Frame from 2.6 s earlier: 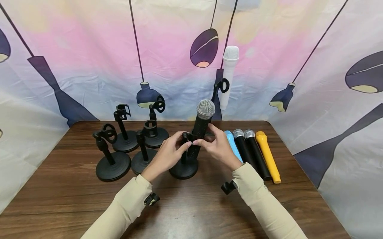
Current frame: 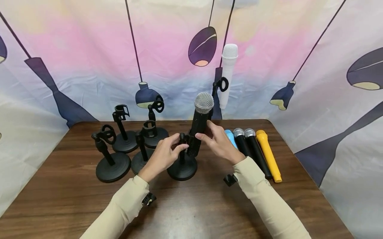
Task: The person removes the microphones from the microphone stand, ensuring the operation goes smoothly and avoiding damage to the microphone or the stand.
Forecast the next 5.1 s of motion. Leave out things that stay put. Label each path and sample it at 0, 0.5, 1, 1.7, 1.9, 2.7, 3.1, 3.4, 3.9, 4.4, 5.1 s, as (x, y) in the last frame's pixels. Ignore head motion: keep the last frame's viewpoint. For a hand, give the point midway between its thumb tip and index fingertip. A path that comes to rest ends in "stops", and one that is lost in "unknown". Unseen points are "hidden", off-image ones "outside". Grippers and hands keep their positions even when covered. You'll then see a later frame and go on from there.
black glitter microphone with silver head: (199, 123) (200, 122) (200, 122) (201, 119) (202, 119) (205, 115) (207, 115) (208, 114) (214, 106) (221, 113) (225, 131)
short black microphone stand with ring clip: (182, 157) (182, 157) (182, 157) (182, 156) (182, 156) (182, 157) (183, 156) (183, 157) (183, 156) (183, 157) (184, 148)
right hand: (192, 130) (191, 130) (190, 132) (191, 130) (192, 130) (193, 128) (196, 125) (198, 123) (204, 119) (212, 125) (219, 140)

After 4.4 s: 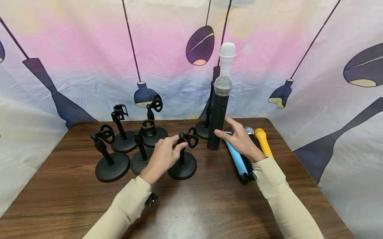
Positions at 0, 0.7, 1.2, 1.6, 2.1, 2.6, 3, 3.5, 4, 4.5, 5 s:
black glitter microphone with silver head: (218, 112) (222, 130) (224, 143) (226, 150) (227, 156) (229, 157) (228, 157) (227, 161) stops
short black microphone stand with ring clip: (182, 155) (182, 147) (181, 140) (181, 135) (181, 131) (182, 128) (182, 127) stops
left hand: (182, 145) (179, 137) (177, 127) (176, 121) (177, 117) (178, 114) (178, 112) (176, 125) (183, 150) (184, 157) (184, 159)
right hand: (210, 123) (218, 139) (222, 149) (222, 159) (226, 165) (226, 166) (226, 166) (226, 155) (214, 127) (207, 116) (206, 110)

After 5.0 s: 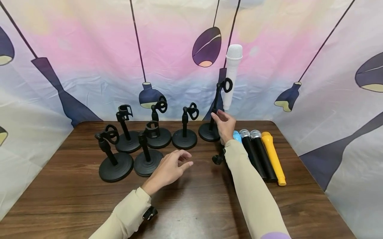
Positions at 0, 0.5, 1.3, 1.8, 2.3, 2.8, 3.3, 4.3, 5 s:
white microphone: (232, 76) (232, 76) (231, 80) (233, 83) (233, 86) (232, 90) (229, 93) (209, 99) (196, 99)
telescopic black microphone stand with ring clip: (214, 114) (214, 114) (213, 118) (214, 122) (214, 125) (213, 130) (209, 134) (193, 142) (183, 145)
left hand: (188, 161) (189, 162) (188, 163) (189, 164) (189, 164) (186, 164) (183, 159) (179, 137) (180, 112)
right hand: (211, 111) (210, 110) (209, 114) (209, 117) (209, 121) (208, 125) (205, 130) (187, 139) (177, 141)

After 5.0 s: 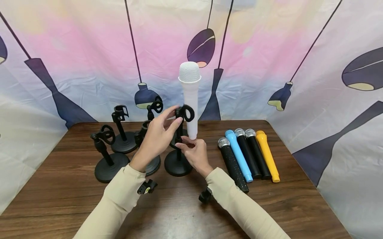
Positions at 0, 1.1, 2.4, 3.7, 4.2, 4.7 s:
white microphone: (191, 99) (188, 99) (190, 99) (189, 93) (190, 90) (190, 87)
right hand: (173, 141) (187, 125) (182, 99) stops

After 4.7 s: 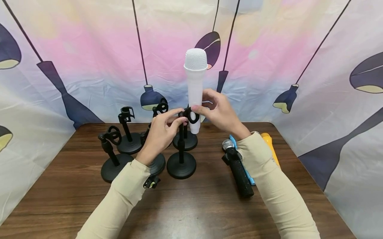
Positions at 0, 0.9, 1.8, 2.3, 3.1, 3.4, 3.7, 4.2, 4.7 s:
white microphone: (195, 89) (202, 81) (212, 74) (220, 71) (237, 74) (234, 92) (229, 111) (221, 132) (217, 148)
left hand: (181, 113) (181, 112) (181, 112) (181, 113) (182, 112) (179, 116) (178, 127) (178, 140) (178, 146)
right hand: (188, 100) (194, 93) (201, 87) (208, 81) (225, 83) (223, 99) (219, 116) (214, 135) (212, 154)

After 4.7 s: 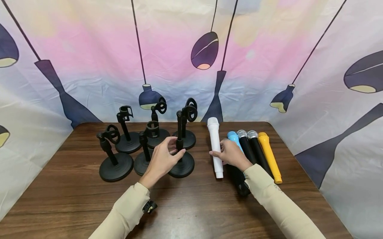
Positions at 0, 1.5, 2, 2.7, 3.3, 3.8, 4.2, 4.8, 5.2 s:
white microphone: (215, 147) (213, 155) (213, 140) stops
right hand: (210, 153) (208, 153) (193, 136) (174, 140) stops

